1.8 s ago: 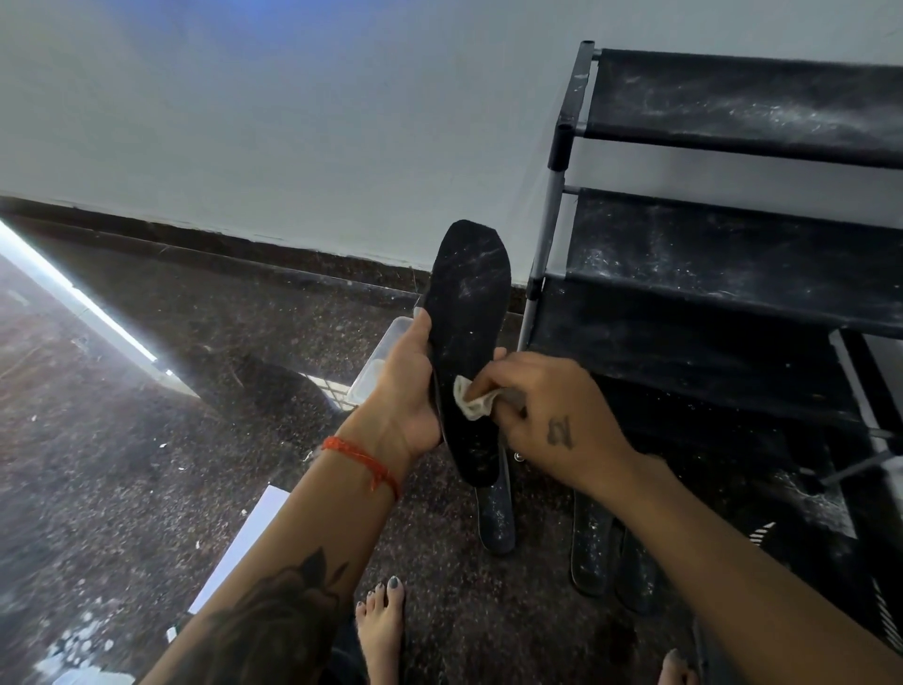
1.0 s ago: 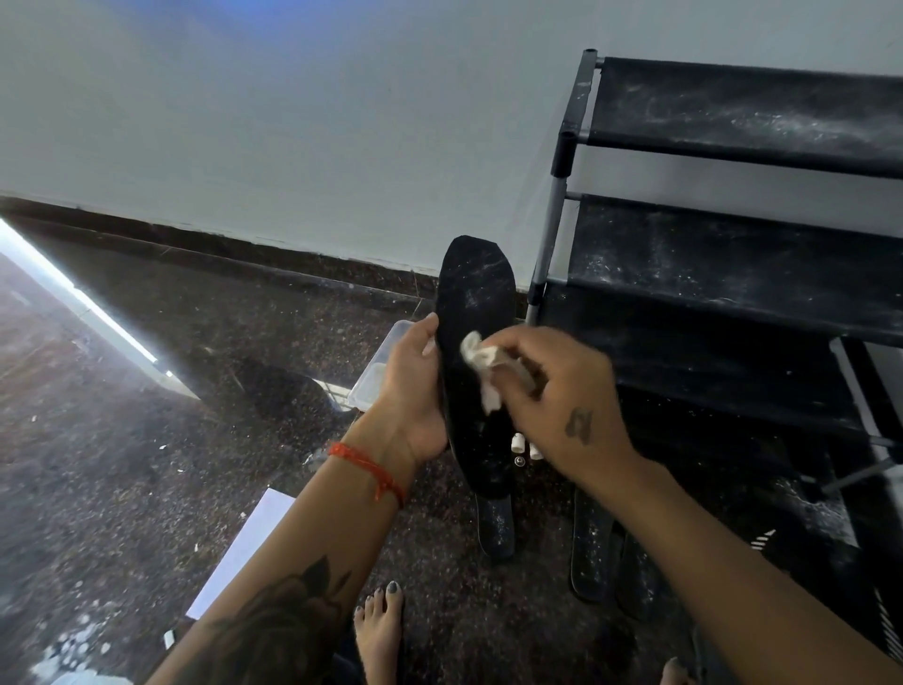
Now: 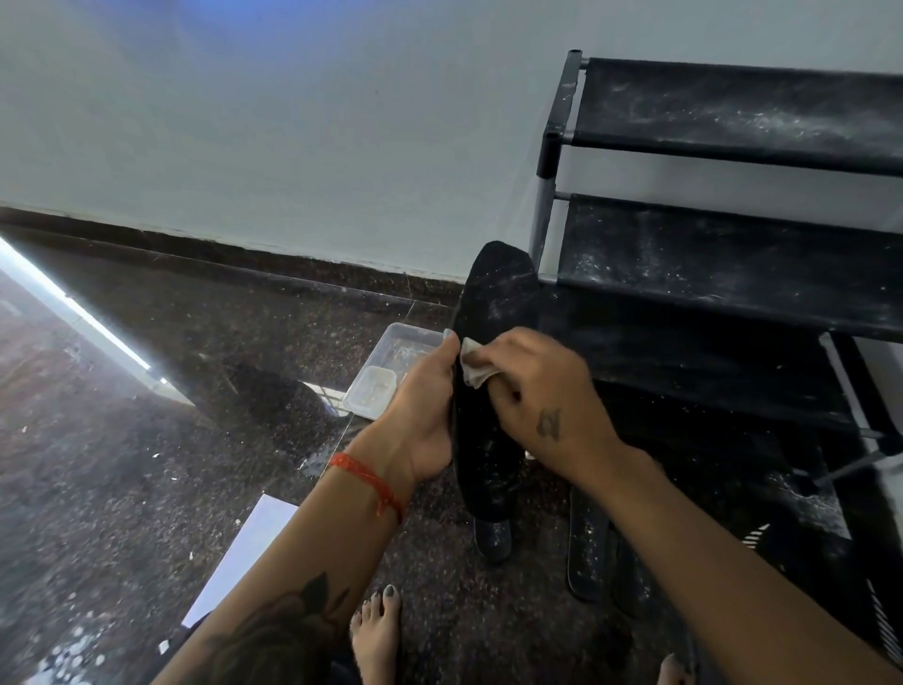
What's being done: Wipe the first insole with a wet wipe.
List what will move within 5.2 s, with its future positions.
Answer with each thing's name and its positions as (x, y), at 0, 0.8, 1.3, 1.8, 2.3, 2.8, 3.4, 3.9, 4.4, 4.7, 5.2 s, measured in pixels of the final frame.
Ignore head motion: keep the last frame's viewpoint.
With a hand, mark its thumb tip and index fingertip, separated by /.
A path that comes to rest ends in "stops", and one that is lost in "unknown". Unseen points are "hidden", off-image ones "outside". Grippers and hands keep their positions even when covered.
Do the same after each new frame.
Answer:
black insole: (480, 391) (486, 442) (479, 445) (474, 450) (479, 447) (479, 438) (488, 434) (482, 431) (471, 424) (477, 439) (478, 465)
white wet wipe: (474, 364) (496, 375) (472, 347) (490, 327) (510, 313) (528, 322) (576, 316) (554, 314) (495, 352) (487, 350) (496, 342)
left hand: (463, 341)/(512, 359) (439, 306)/(519, 345) (427, 312)/(526, 364) (453, 314)/(539, 373) (504, 330)/(547, 384) (468, 322)/(546, 376) (503, 335)/(545, 384) (472, 327)/(530, 371) (454, 327)/(508, 353) (458, 328)/(515, 347) (450, 317)/(525, 358)
right hand: (490, 360)/(467, 358) (476, 371)/(480, 370) (495, 350)/(468, 340) (499, 333)/(486, 318) (515, 316)/(501, 305) (544, 329)/(524, 313) (588, 320)/(568, 292) (572, 315)/(550, 291) (491, 347)/(490, 358) (493, 355)/(481, 323) (493, 352)/(486, 319)

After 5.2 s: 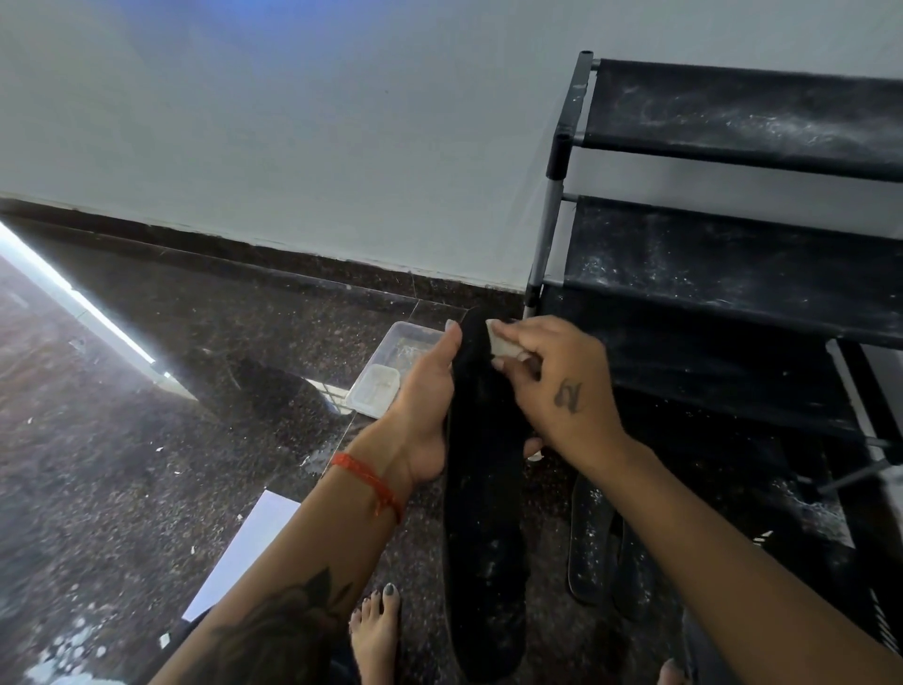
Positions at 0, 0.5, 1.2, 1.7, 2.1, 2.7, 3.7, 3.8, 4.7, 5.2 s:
black insole: (483, 466) (476, 477) (473, 472) (475, 476) (472, 472) (461, 475) (459, 463) (462, 464) (466, 476) (456, 484)
white wet wipe: (502, 343) (485, 352) (518, 343) (505, 340) (515, 341) (463, 360) (474, 405) (495, 366) (489, 336) (472, 342)
left hand: (457, 317)/(532, 360) (458, 320)/(526, 374) (456, 313)/(537, 368) (460, 316)/(539, 378) (464, 318)/(542, 378) (440, 315)/(522, 375) (441, 305)/(511, 371) (448, 304)/(524, 370) (464, 311)/(532, 376) (465, 320)/(529, 379)
right hand: (500, 353)/(492, 320) (488, 357)/(474, 324) (526, 344)/(511, 328) (505, 344)/(495, 321) (519, 343)/(506, 320) (463, 365)/(452, 350) (500, 397)/(471, 409) (513, 370)/(490, 371) (501, 323)/(486, 316) (496, 337)/(466, 324)

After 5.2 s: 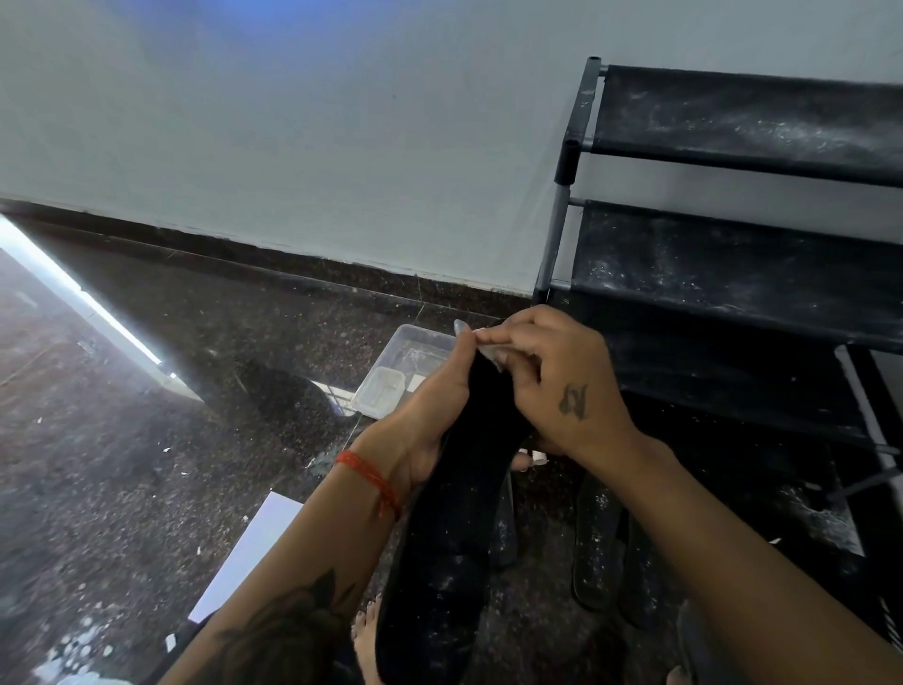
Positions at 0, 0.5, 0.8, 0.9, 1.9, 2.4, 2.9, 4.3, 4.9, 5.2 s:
black insole: (464, 487) (471, 471) (472, 471) (471, 467) (489, 441) (482, 440) (479, 445) (485, 419) (486, 416) (475, 430)
white wet wipe: (481, 346) (568, 311) (534, 338) (555, 333) (549, 331) (517, 355) (505, 371) (501, 394) (522, 364) (465, 417)
left hand: (474, 323)/(538, 383) (476, 321)/(537, 376) (469, 315)/(536, 367) (468, 316)/(535, 365) (478, 320)/(558, 366) (454, 318)/(544, 378) (436, 312)/(525, 368) (461, 323)/(532, 360) (461, 318)/(532, 358) (451, 315)/(514, 355)
right hand: (505, 341)/(476, 328) (580, 318)/(563, 293) (547, 342)/(527, 331) (565, 334)/(549, 320) (552, 332)/(537, 317) (528, 358)/(510, 344) (518, 368)/(495, 363) (509, 390)/(487, 379) (529, 367)/(512, 355) (477, 418)/(463, 422)

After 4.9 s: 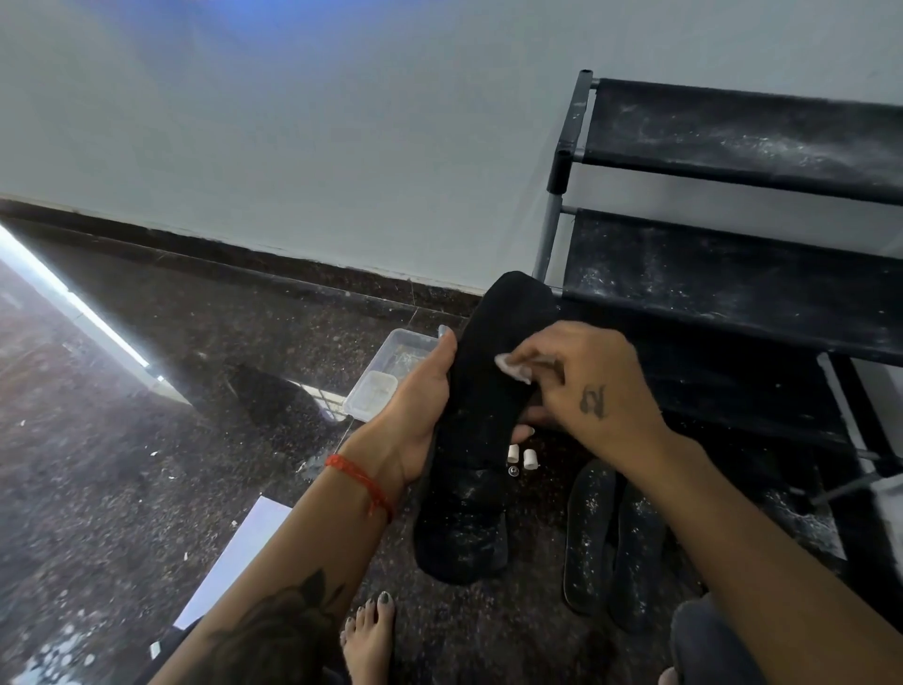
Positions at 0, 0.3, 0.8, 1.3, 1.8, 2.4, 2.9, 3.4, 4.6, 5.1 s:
black insole: (478, 419) (467, 434) (461, 409) (465, 408) (468, 412) (471, 416) (466, 435) (459, 440) (466, 398) (462, 402)
white wet wipe: (514, 369) (458, 421) (471, 426) (481, 426) (482, 400) (477, 399) (453, 418) (450, 424) (518, 379) (483, 385)
left hand: (454, 323)/(524, 363) (444, 320)/(506, 360) (451, 327)/(502, 364) (448, 331)/(502, 359) (448, 339)/(504, 361) (450, 334)/(505, 358) (450, 335)/(503, 359) (446, 336)/(500, 356) (435, 327)/(494, 348) (437, 330)/(497, 354)
right hand: (521, 372)/(504, 360) (470, 421)/(455, 425) (510, 424)/(472, 433) (515, 416)/(476, 432) (515, 401)/(480, 410) (498, 395)/(469, 395) (473, 412)/(444, 415) (468, 419)/(437, 429) (545, 378)/(512, 384) (493, 388)/(477, 372)

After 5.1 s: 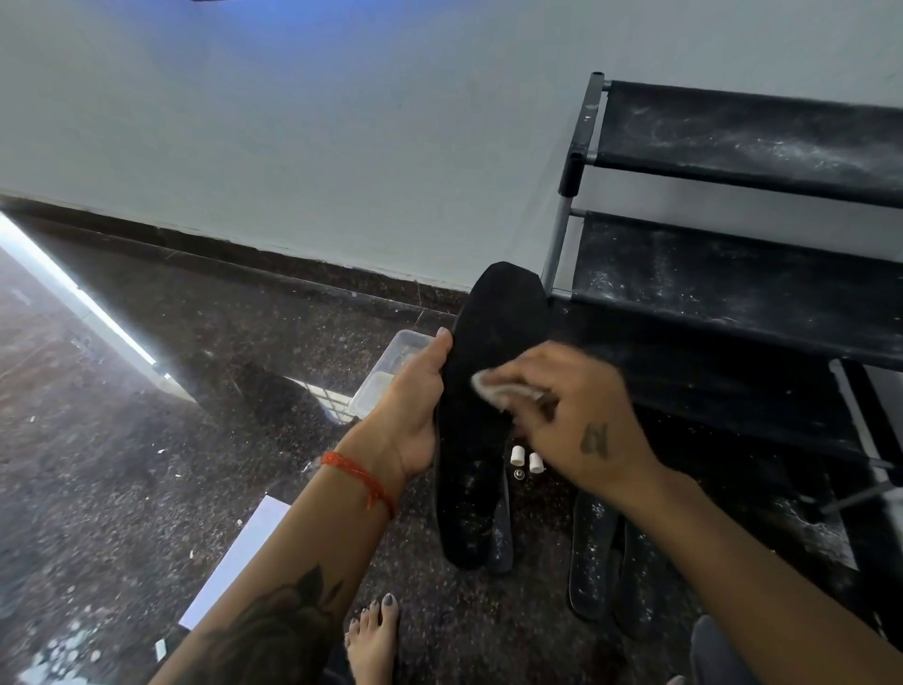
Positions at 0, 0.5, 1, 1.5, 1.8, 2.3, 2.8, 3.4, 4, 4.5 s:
black insole: (471, 405) (476, 402) (499, 385) (499, 394) (493, 393) (480, 373) (489, 395) (493, 402) (479, 397) (470, 382)
white wet wipe: (494, 388) (519, 384) (549, 342) (532, 341) (522, 367) (481, 404) (522, 360) (537, 345) (495, 368) (471, 406)
left hand: (447, 332)/(507, 357) (447, 329)/(508, 354) (469, 324)/(544, 354) (479, 320)/(551, 343) (484, 339)/(522, 360) (468, 326)/(525, 354) (472, 331)/(528, 355) (475, 336)/(533, 359) (464, 332)/(520, 355) (461, 334)/(514, 351)
right hand: (503, 391)/(488, 375) (520, 385)/(508, 374) (548, 339)/(549, 324) (531, 339)/(516, 323) (535, 361)/(513, 357) (496, 394)/(471, 392) (517, 355)/(506, 349) (536, 344)/(520, 328) (499, 367)/(483, 362) (468, 406)/(465, 404)

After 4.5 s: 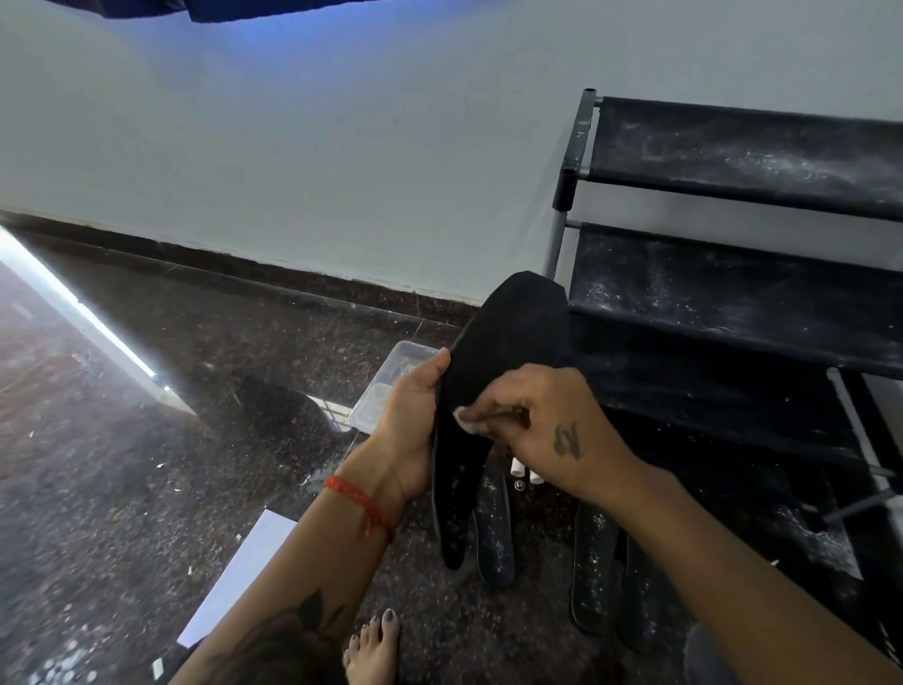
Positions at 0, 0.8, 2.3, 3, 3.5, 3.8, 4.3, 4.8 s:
black insole: (467, 395) (480, 398) (491, 367) (494, 362) (499, 359) (492, 359) (496, 360) (484, 358)
white wet wipe: (468, 419) (499, 377) (535, 374) (478, 410) (478, 410) (511, 386) (515, 394) (508, 418)
left hand: (457, 348)/(510, 365) (467, 360)/(522, 379) (460, 343)/(511, 361) (464, 347)/(517, 372) (465, 348)/(522, 374) (461, 344)/(519, 360) (460, 346)/(526, 364) (444, 339)/(509, 360)
right hand: (466, 420)/(462, 418) (489, 380)/(475, 362) (548, 390)/(532, 367) (495, 426)/(466, 406) (490, 419)/(462, 401) (527, 391)/(503, 383) (517, 396)/(492, 381) (495, 422)/(484, 406)

